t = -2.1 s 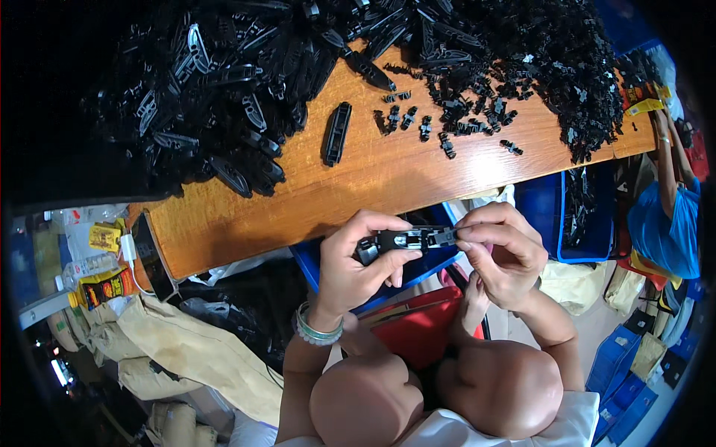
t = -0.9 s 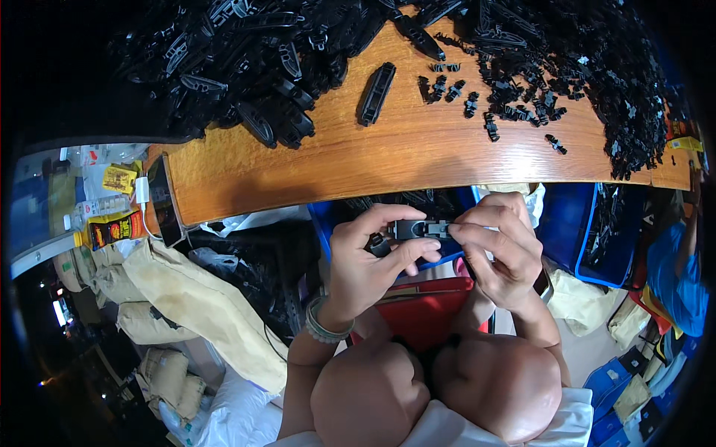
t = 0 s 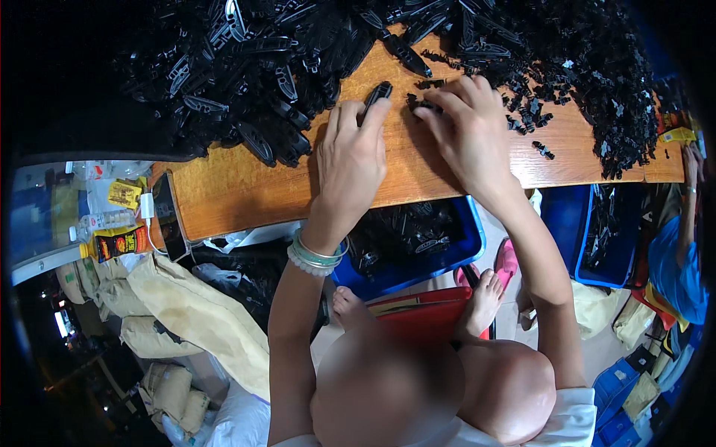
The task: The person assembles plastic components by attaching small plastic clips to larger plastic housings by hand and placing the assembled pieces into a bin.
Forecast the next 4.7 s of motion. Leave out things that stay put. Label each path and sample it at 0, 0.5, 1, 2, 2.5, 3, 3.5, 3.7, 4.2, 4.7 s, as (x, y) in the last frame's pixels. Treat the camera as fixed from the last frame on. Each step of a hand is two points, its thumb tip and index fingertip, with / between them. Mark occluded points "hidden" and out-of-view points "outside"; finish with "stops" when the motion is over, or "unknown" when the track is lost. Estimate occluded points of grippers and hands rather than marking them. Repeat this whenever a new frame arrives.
black plastic housing: (374, 103) (363, 154) (415, 190) (402, 197) (393, 194) hidden hidden hidden hidden hidden
small black clip: (423, 105) (418, 119) (399, 183) (419, 196) (410, 193) hidden hidden hidden hidden hidden
black plastic housing: hidden hidden hidden hidden hidden (326, 36) (388, 153) (382, 165) (381, 175) hidden
small black clip: (408, 101) (408, 101) (408, 101) (408, 101) (408, 101) (407, 98) (411, 147) (395, 160) (391, 169) hidden
left hand: (375, 130)/(379, 103) (373, 172)/(352, 152) (414, 207)/(401, 164) (409, 208)/(397, 185) (390, 197)/(386, 182) (330, 68)/(329, 51) (352, 157)/(359, 144) (367, 173)/(368, 154) (383, 182)/(369, 170) (385, 251)/(381, 233)
right hand: (425, 116)/(434, 107) (424, 135)/(417, 120) (422, 181)/(411, 173) (441, 197)/(441, 185) (430, 192)/(430, 173) (410, 117)/(405, 103) (427, 154)/(423, 140) (416, 166)/(411, 153) (412, 183)/(411, 165) (435, 210)/(433, 201)

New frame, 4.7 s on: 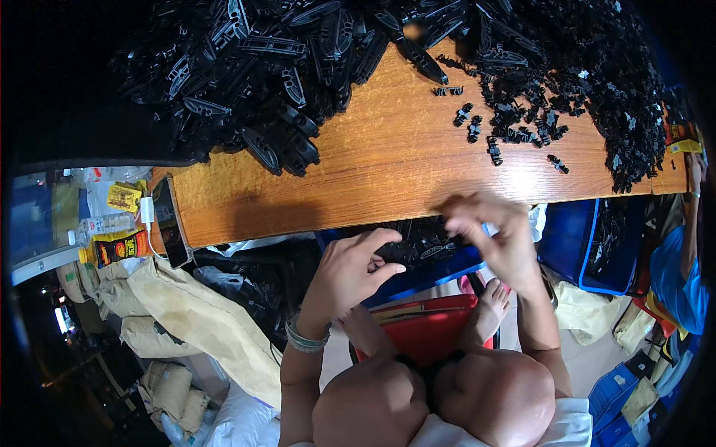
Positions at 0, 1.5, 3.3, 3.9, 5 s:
small black clip: (462, 114) (431, 181) hidden hidden hidden
black plastic housing: (424, 61) (424, 61) (438, 106) (409, 173) hidden
small black clip: (449, 91) (449, 91) (460, 142) (427, 168) hidden
black plastic housing: hidden (403, 39) (403, 39) (403, 39) (420, 35)
left hand: (401, 261)/(397, 243) (419, 194)/(414, 173) (435, 106)/(423, 89) (429, 183)/(424, 159) (412, 68)/(427, 45)
right hand: (455, 222)/(454, 213) (452, 186)/(451, 176) (473, 152)/(473, 132) (454, 182)/(445, 161) (471, 101)/(472, 91)

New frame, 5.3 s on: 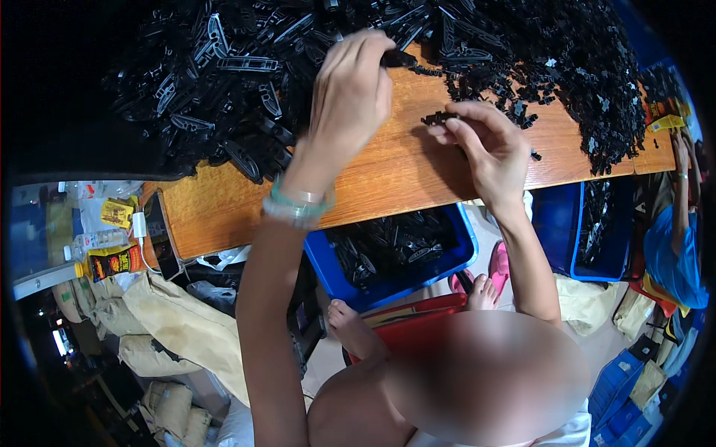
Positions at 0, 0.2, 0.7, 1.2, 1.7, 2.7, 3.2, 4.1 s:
black plastic housing: (392, 58) (401, 134) (383, 191) (384, 199) hidden hidden hidden hidden
small black clip: (440, 117) (436, 151) (406, 187) (409, 197) hidden hidden hidden hidden
black plastic housing: hidden hidden hidden hidden (239, 159) (362, 205) (359, 208) hidden
small black clip: hidden hidden hidden (458, 144) (432, 135) (372, 204) (369, 205) hidden
left hand: (375, 67)/(394, 40) (394, 151)/(396, 125) (401, 205)/(400, 179) (395, 206)/(398, 193) (254, 171)/(247, 177) (380, 221)/(364, 192) (370, 217)/(363, 200) (318, 223)/(302, 211)
right hand: (449, 124)/(445, 108) (453, 157)/(448, 143) (423, 191)/(418, 174) (411, 203)/(409, 186) (451, 142)/(446, 127) (397, 204)/(392, 193) (400, 206)/(397, 198) (531, 154)/(531, 138)

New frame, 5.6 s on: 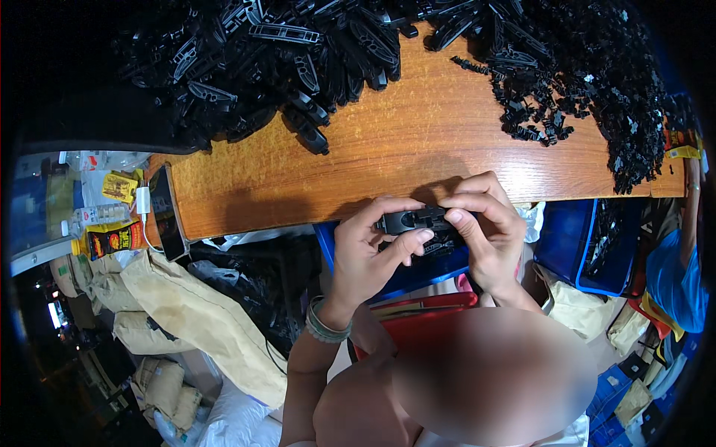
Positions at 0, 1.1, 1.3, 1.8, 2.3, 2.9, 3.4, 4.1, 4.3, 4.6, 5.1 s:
black plastic housing: (305, 130) (296, 125) (283, 150) (424, 197) (421, 215) (423, 215) hidden hidden hidden hidden hidden
small black clip: hidden (503, 138) (503, 141) (485, 170) (440, 212) (439, 211) hidden hidden hidden hidden hidden
black plastic housing: hidden hidden hidden hidden hidden hidden hidden (297, 109) (296, 109) (327, 132) (394, 186)
small black clip: hidden (467, 132) (467, 132) (467, 132) (467, 132) (467, 132) (467, 132) (471, 146) (469, 152) (446, 163) (410, 182)
left hand: (424, 235)/(418, 205) (302, 138)/(289, 142) (297, 161)/(291, 161) (417, 217)/(411, 190) (425, 228)/(419, 202) (423, 229)/(413, 208) (302, 93)/(292, 109) (303, 107)/(295, 116) (300, 98)/(287, 108) (343, 150)/(320, 157) (405, 200)/(390, 168)
right hand: (446, 214)/(444, 203) (508, 152)/(510, 138) (511, 151)/(515, 139) (497, 187)/(486, 169) (452, 214)/(452, 205) (439, 229)/(445, 197) (464, 197)/(465, 181) (484, 157)/(482, 144) (480, 163)/(485, 151) (464, 170)/(461, 158) (425, 181)/(417, 175)

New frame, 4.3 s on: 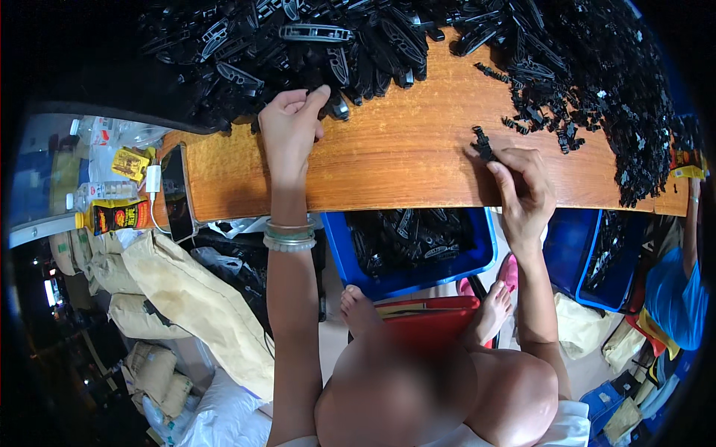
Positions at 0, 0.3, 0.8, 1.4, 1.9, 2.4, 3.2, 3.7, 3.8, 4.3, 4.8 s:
black plastic housing: (321, 101) (351, 124) (414, 181) (413, 185) hidden hidden hidden hidden hidden hidden hidden
small black clip: (486, 154) (464, 163) (430, 178) (431, 182) hidden hidden hidden hidden hidden hidden hidden
black plastic housing: hidden hidden (348, 71) (348, 71) (361, 155) (442, 175) (414, 229) hidden hidden hidden hidden
small black clip: (480, 136) (480, 136) (480, 136) (480, 136) (475, 142) (441, 189) (439, 225) hidden hidden hidden hidden
black plastic housing: hidden hidden hidden hidden (336, 101) (336, 101) (336, 101) (336, 98) (335, 101) (377, 159) (419, 193)
small black clip: hidden hidden hidden hidden hidden (490, 71) (490, 71) (486, 71) (480, 80) (456, 154) (434, 190)
left hand: (326, 90)/(312, 99) (366, 143)/(343, 148) (423, 195)/(411, 164) (412, 189)/(411, 175) (352, 168)/(341, 155) (440, 204)/(428, 174) (421, 235)/(422, 217) (354, 103)/(324, 96) (348, 110)/(319, 99) (371, 175)/(362, 154) (429, 204)/(426, 178)
right hand: (495, 166)/(500, 155) (480, 171)/(478, 159) (443, 178)/(437, 172) (436, 196)/(435, 178) (474, 150)/(470, 132) (459, 194)/(457, 177) (452, 223)/(452, 203) (491, 75)/(488, 63) (486, 86)/(484, 76) (468, 148)/(460, 139) (452, 193)/(450, 181)

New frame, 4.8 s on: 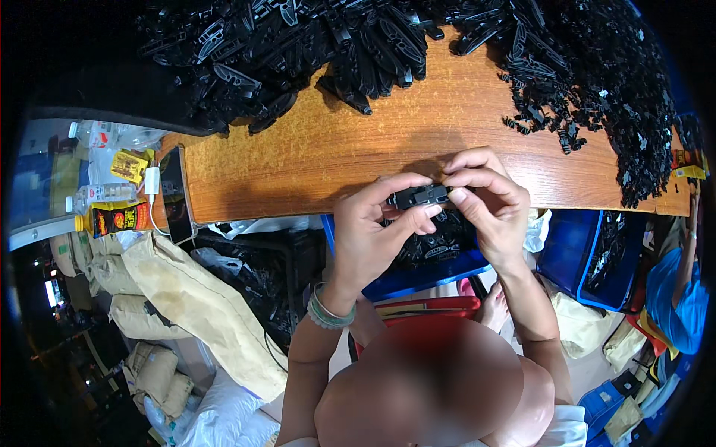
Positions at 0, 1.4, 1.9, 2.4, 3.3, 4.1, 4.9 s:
black plastic housing: hidden (316, 88) (416, 162) (430, 195) hidden hidden hidden
small black clip: hidden (501, 134) (488, 151) (445, 192) hidden hidden hidden
black plastic housing: hidden hidden (339, 97) (339, 97) (339, 97) hidden (350, 158)
bunch of black plastic housings: hidden hidden hidden hidden (384, 52) (430, 82) (426, 93)
bunch of small black clips: hidden hidden hidden (554, 116) (557, 117) (489, 157) (489, 157)
left hand: (428, 208)/(425, 180) (333, 96)/(309, 90) (414, 177)/(403, 157) (454, 210)/(447, 180) (419, 255)/(418, 237) (432, 166)/(419, 100) (353, 173)/(343, 150)
right hand: (451, 196)/(449, 184) (511, 145)/(515, 134) (494, 167)/(501, 156) (463, 200)/(461, 184) (563, 127)/(566, 106) (471, 91)/(484, 71) (564, 73)/(567, 70)

